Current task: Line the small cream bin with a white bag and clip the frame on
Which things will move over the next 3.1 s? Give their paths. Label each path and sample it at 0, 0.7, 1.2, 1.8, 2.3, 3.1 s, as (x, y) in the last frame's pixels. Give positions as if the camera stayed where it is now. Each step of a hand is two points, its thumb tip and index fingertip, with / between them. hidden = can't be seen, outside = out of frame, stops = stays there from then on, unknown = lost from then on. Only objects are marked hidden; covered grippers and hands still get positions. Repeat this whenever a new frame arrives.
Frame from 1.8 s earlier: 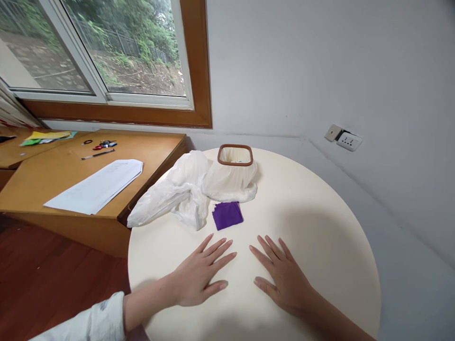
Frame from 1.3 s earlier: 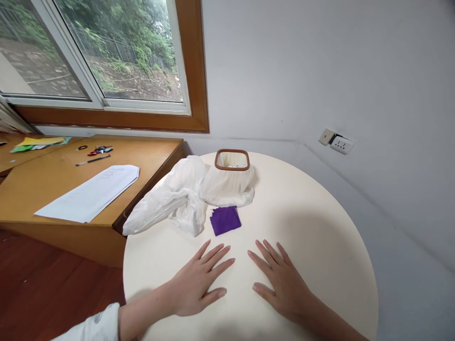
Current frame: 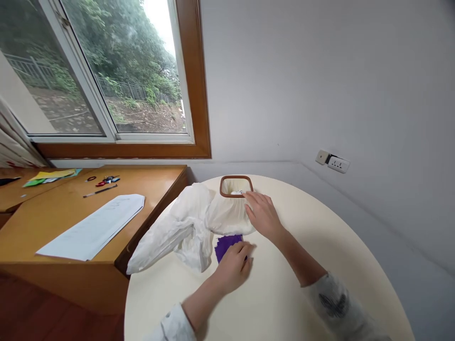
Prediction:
small cream bin: (235, 203) (253, 212) (255, 236) (255, 243) (255, 242) (256, 246)
brown rectangular bin frame: (236, 187) (259, 196) (262, 222) (263, 230) (266, 224) (282, 204)
white bag with paper trash: (230, 212) (247, 221) (254, 240) (254, 248) stops
left hand: (250, 260)/(258, 247) (239, 246)/(243, 236) (249, 254)/(232, 221) (251, 266)/(231, 222) stops
right hand: (248, 205)/(243, 197) (266, 212)/(263, 212) (283, 244)/(277, 244) (281, 259)/(278, 254) (288, 245)/(285, 244) (308, 224)/(305, 222)

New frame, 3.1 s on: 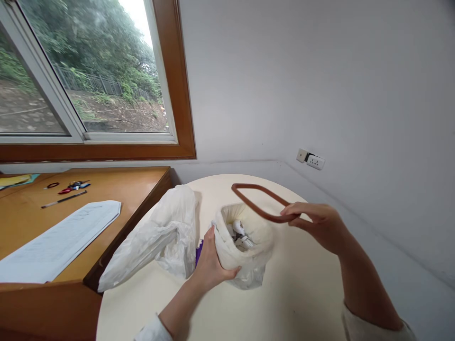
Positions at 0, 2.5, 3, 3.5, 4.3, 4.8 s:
small cream bin: (242, 245) (251, 243) (249, 242) (249, 242) (252, 272) (252, 272)
brown rectangular bin frame: (264, 203) (283, 216) stops
white bag with paper trash: (242, 248) (251, 247) (249, 246) (249, 247) (250, 219) (250, 235)
left hand: (237, 267)/(217, 224) (243, 260)/(235, 239) (241, 262)/(231, 237) (243, 264)/(231, 234) (214, 227)/(201, 193) (190, 244)/(195, 221)

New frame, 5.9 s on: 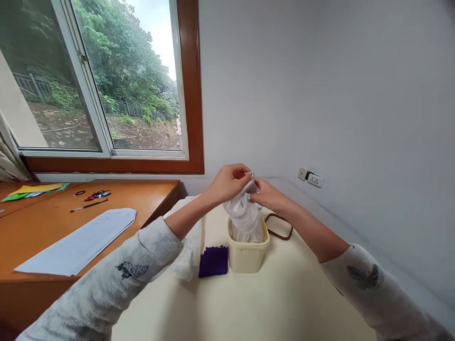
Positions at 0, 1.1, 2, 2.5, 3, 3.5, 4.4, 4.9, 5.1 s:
small cream bin: (247, 252) (247, 233) (226, 208) stops
white bag with paper trash: (244, 210) (290, 179) (278, 212) (261, 251) (236, 266) (223, 283) (218, 286) stops
left hand: (253, 175)/(254, 178) (248, 239)/(248, 234) (242, 215)/(238, 194) (272, 230)/(268, 224) (247, 237)/(250, 251) (251, 245)/(244, 260) (244, 265)/(240, 263) (238, 261)/(243, 247) (239, 260)/(249, 241)
right hand: (243, 196)/(238, 185) (330, 115)/(338, 109) (291, 162)/(291, 159) (259, 177)/(259, 177) (299, 197)/(301, 192) (254, 253)/(237, 221) (272, 247)/(271, 253) (282, 245)/(281, 248) (282, 245)/(283, 248)

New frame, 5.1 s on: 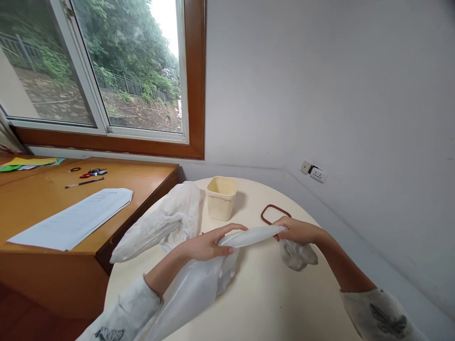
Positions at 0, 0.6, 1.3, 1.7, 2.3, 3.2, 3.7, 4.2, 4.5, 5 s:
white bag with paper trash: (208, 275) (209, 274) (246, 238) (254, 247) (251, 275) (239, 265) (239, 259) (237, 252) (232, 252) (236, 255)
left hand: (236, 251)/(247, 232) (231, 250)/(244, 257) (246, 221)/(240, 198) (257, 232)/(250, 201) (238, 227)/(254, 233) (238, 236)/(231, 245) (242, 244)/(243, 246) (240, 240)/(234, 237) (231, 241)/(231, 240) (233, 240)/(236, 246)
right hand: (281, 238)/(281, 241) (285, 238)/(285, 241) (246, 265)/(244, 268) (213, 255)/(207, 247) (230, 240)/(230, 220) (248, 236)/(244, 232) (244, 239)/(243, 227) (255, 215)/(253, 201) (229, 238)/(235, 243) (243, 235)/(244, 239)

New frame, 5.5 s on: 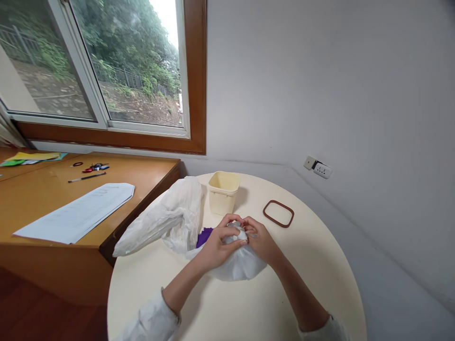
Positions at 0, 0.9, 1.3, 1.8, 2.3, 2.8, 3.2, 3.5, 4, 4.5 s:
white bag with paper trash: (239, 257) (240, 263) (240, 265) (238, 262) (260, 223) (256, 184) stops
purple cloth: (204, 237) (204, 237) (204, 237) (204, 237) (204, 237) (204, 237) (204, 237) (204, 237) (217, 236) (249, 240)
left hand: (247, 240)/(247, 244) (247, 245)/(244, 238) (244, 246)/(232, 229) (242, 240)/(239, 234) (229, 228)/(231, 224) (227, 233)/(232, 230) (221, 227)/(226, 225) (203, 213)/(206, 214) (204, 214)/(206, 214) (222, 198)/(217, 188)
right hand: (243, 235)/(241, 231) (242, 240)/(239, 235) (244, 240)/(237, 233) (248, 237)/(246, 236) (269, 200)/(270, 198) (265, 181)/(264, 180) (266, 183)/(264, 180) (237, 215)/(231, 215) (220, 246)/(216, 247) (258, 231)/(251, 229)

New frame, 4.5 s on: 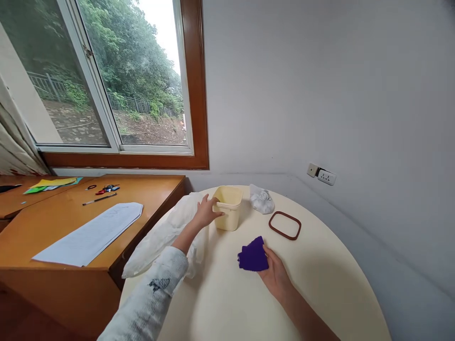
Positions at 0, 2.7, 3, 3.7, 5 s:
small cream bin: (227, 207) (250, 249) (246, 243) (255, 248) (244, 235)
purple cloth: (253, 255) (237, 240) (234, 254) stops
left hand: (226, 213)/(221, 203) (227, 264)/(232, 268) (227, 261)/(230, 263) (238, 267)/(237, 247) (231, 257)/(220, 234)
right hand: (264, 246)/(257, 243) (239, 258)/(236, 253) (246, 265)/(248, 267) (245, 263)/(244, 264) (256, 270)/(242, 260)

